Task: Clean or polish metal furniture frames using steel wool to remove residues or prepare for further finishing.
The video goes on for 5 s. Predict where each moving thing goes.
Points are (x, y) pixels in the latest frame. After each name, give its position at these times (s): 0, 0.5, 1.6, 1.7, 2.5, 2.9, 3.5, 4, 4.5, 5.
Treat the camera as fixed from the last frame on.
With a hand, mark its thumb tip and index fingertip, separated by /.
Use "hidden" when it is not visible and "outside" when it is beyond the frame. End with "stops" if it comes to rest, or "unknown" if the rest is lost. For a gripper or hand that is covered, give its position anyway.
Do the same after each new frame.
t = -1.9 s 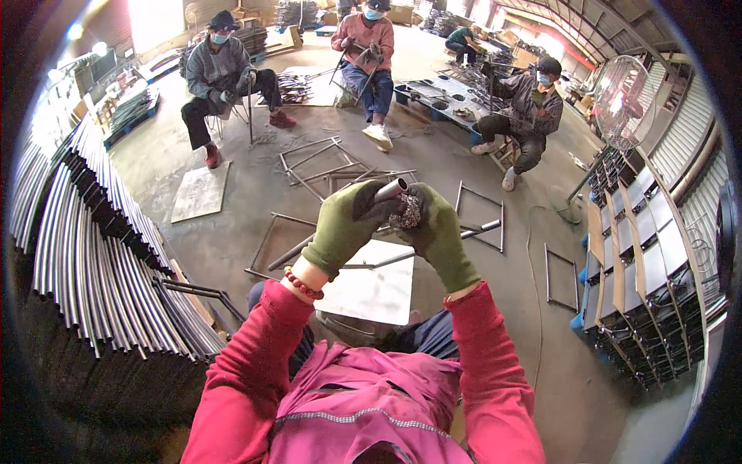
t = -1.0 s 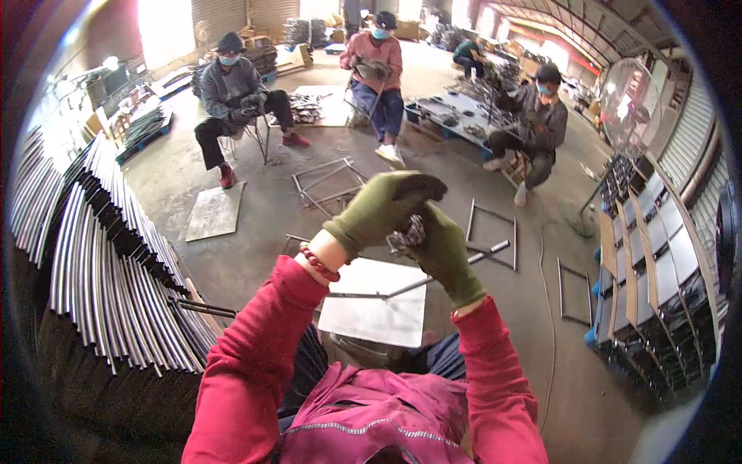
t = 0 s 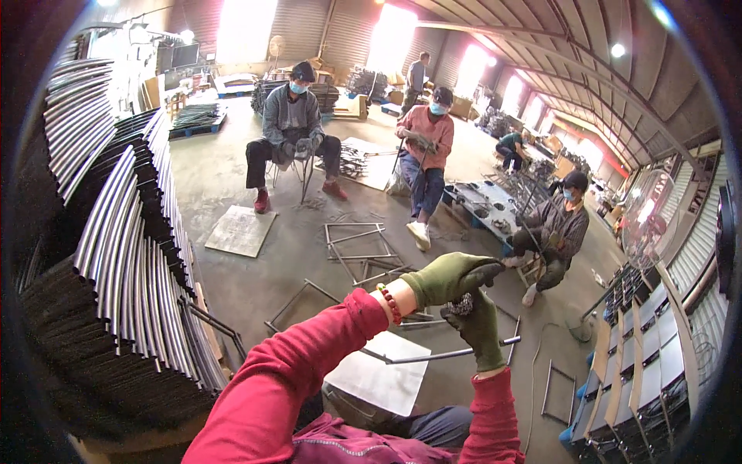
metal tube frame: (406, 333) (418, 331) (439, 330) (438, 328) (449, 332) (437, 329) (430, 326) (428, 327) (423, 335) (430, 335)
steel wool ball: (460, 305) hidden (438, 304) (441, 307) (477, 340) (487, 325) (487, 332) (486, 344) (469, 331) (467, 327)
left hand: (491, 276)/(498, 266) (477, 271)/(485, 261) (466, 277)/(486, 263) (462, 276)/(482, 263) (448, 274)/(468, 263) (464, 274)/(482, 263) (455, 265)/(471, 256) (451, 273)/(465, 263) (480, 295)/(490, 288) (491, 301)/(500, 292)
right hand: (443, 309)/(455, 289) (421, 305)/(433, 268) (435, 307)/(447, 293) (438, 311)/(451, 297) (472, 339)/(483, 325) (478, 325)/(488, 310) (484, 333)/(492, 321) (474, 339)/(487, 326) (456, 334)/(468, 322) (453, 327)/(463, 315)

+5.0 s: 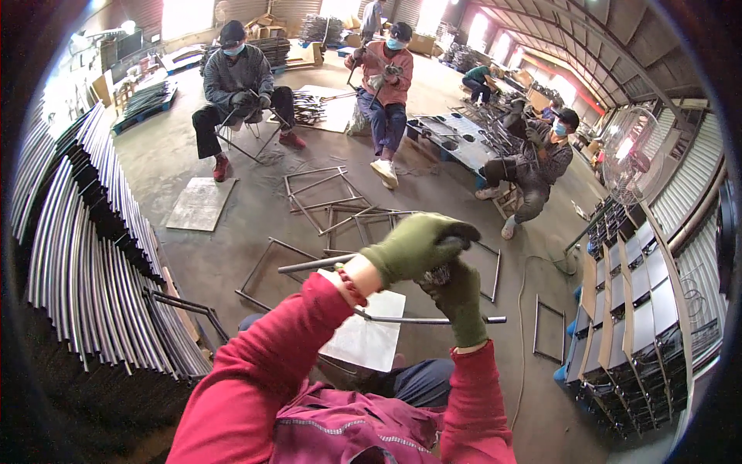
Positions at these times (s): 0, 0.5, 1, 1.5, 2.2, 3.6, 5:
metal tube frame: (388, 292) (397, 290) (392, 288) (395, 288) (397, 281) (436, 305) (400, 312)
steel wool ball: (436, 276) (427, 273) (418, 270) (416, 256) (447, 275) (396, 261) (397, 335)
left hand: (459, 246)/(470, 234) (464, 242)/(474, 230) (443, 230)/(453, 221) (442, 218)/(448, 209) (409, 201)/(422, 200) (428, 229)/(440, 228) (416, 264)/(434, 252)
right hand: (419, 278)/(430, 262) (410, 264)/(426, 250) (404, 263)/(421, 243) (409, 252)/(424, 234) (437, 277)/(450, 264) (393, 255)/(404, 241) (381, 341)/(381, 332)

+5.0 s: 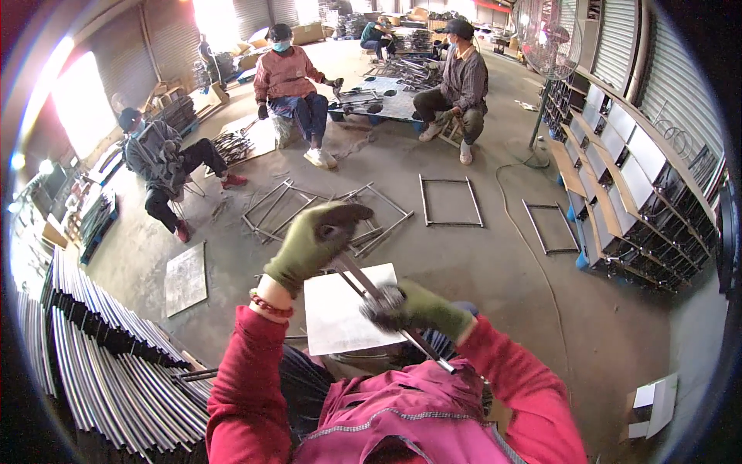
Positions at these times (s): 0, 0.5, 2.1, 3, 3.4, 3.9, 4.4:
metal tube frame: (362, 284) (354, 284) (353, 294) (349, 277) (357, 279) (363, 229) (299, 232)
steel wool ball: (384, 305) (407, 344) (379, 303) (425, 283) (442, 291) (488, 269) (465, 235)
left hand: (352, 234)/(365, 215) (332, 219)/(346, 202) (346, 227)/(358, 212) (312, 197)/(317, 185) (250, 268)/(276, 273) (277, 167)/(289, 163) (292, 187)/(307, 206)
right hand: (370, 317)/(370, 309) (398, 349)/(394, 340) (372, 300)/(367, 300) (419, 296)/(424, 277) (433, 306)/(433, 279) (489, 278)/(484, 264) (464, 238)/(462, 213)

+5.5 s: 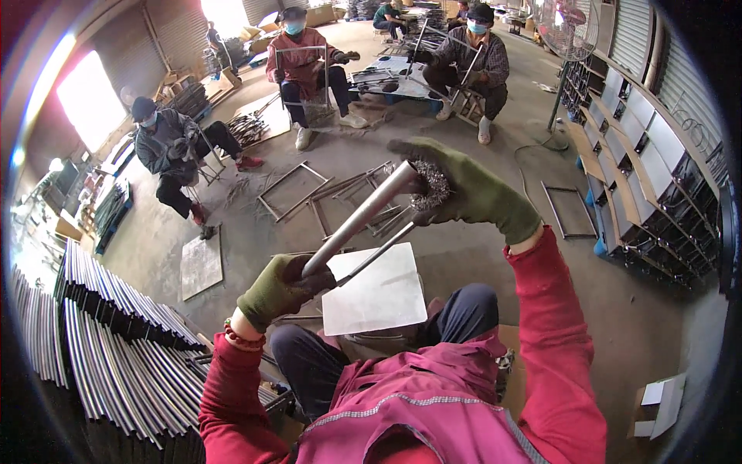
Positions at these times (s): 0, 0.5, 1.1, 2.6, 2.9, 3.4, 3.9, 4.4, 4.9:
metal tube frame: (365, 232) (358, 235) (357, 247) (360, 237) (356, 229) (357, 234) (359, 240) (364, 235) (365, 236)
steel wool ball: (428, 186) (399, 200) (360, 200) (357, 191) (425, 195) (433, 209) (445, 220) (449, 222) (426, 210)
left hand: (329, 278)/(329, 280) (325, 259)/(321, 252) (355, 164)/(356, 137) (352, 159)/(366, 137) (320, 160)/(337, 139) (314, 164)/(331, 145) (328, 163)/(345, 146) stops
right hand: (415, 222)/(396, 152) (387, 220)/(388, 190) (347, 213)/(348, 191) (358, 192)/(359, 165) (419, 198)/(422, 178) (418, 219)/(427, 200) (429, 232)/(435, 213) (428, 232)/(439, 212) (414, 223)/(422, 200)

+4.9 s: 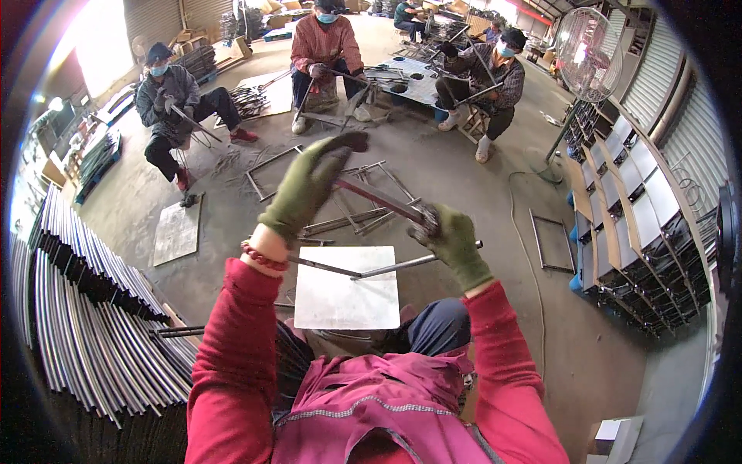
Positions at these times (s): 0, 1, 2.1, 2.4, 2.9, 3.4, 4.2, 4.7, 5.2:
metal tube frame: (365, 238) (366, 235) (376, 293) (355, 264) (372, 296) (370, 294) (349, 258) (364, 269) (375, 276)
steel wool ball: (425, 220) (410, 217) (389, 245) (391, 323) (386, 269) (389, 251) (390, 330) (384, 278) (386, 223)
left hand: (348, 153)/(365, 142) (348, 150)/(366, 141) (404, 188)/(415, 178) (364, 151)/(381, 149) (405, 209)/(421, 202) (407, 209)/(421, 193) (351, 156)/(372, 159) (367, 177)/(383, 178) (395, 179)/(396, 178)
right hand: (411, 231)/(423, 209) (403, 227)/(414, 210) (381, 241)/(364, 235) (380, 317)/(375, 313) (367, 274)/(357, 266) (360, 266)/(349, 251) (377, 326)/(377, 316) (367, 281)/(368, 268) (373, 245)/(385, 223)

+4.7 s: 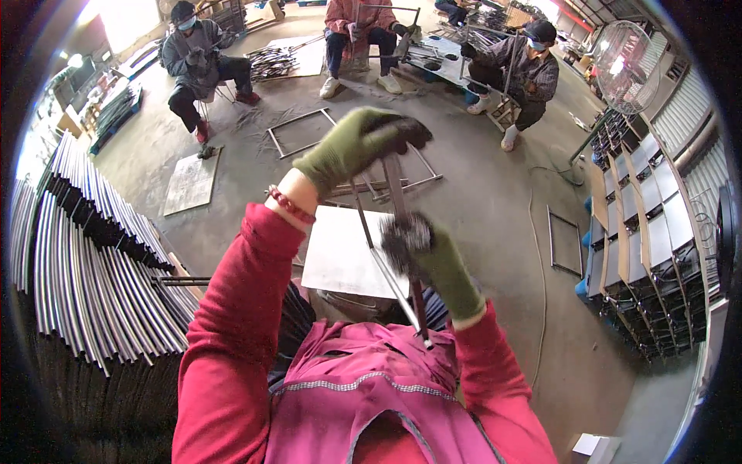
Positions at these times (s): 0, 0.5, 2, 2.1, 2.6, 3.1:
metal tube frame: (388, 226) (399, 236) (360, 197) (366, 189) (335, 168) (281, 150)
steel wool ball: (406, 240) (416, 183) (451, 227) (512, 221) (484, 364) (441, 346)
left hand: (405, 132)/(419, 137) (433, 139)/(431, 140) (299, 85)/(318, 90) (294, 83)/(309, 88) (305, 62)/(312, 57) (218, 36)/(224, 28)
right hand: (389, 241)/(391, 227) (401, 203)/(414, 184) (468, 228)/(458, 218) (519, 213)/(512, 207) (488, 352)/(484, 349) (438, 342)/(449, 343)

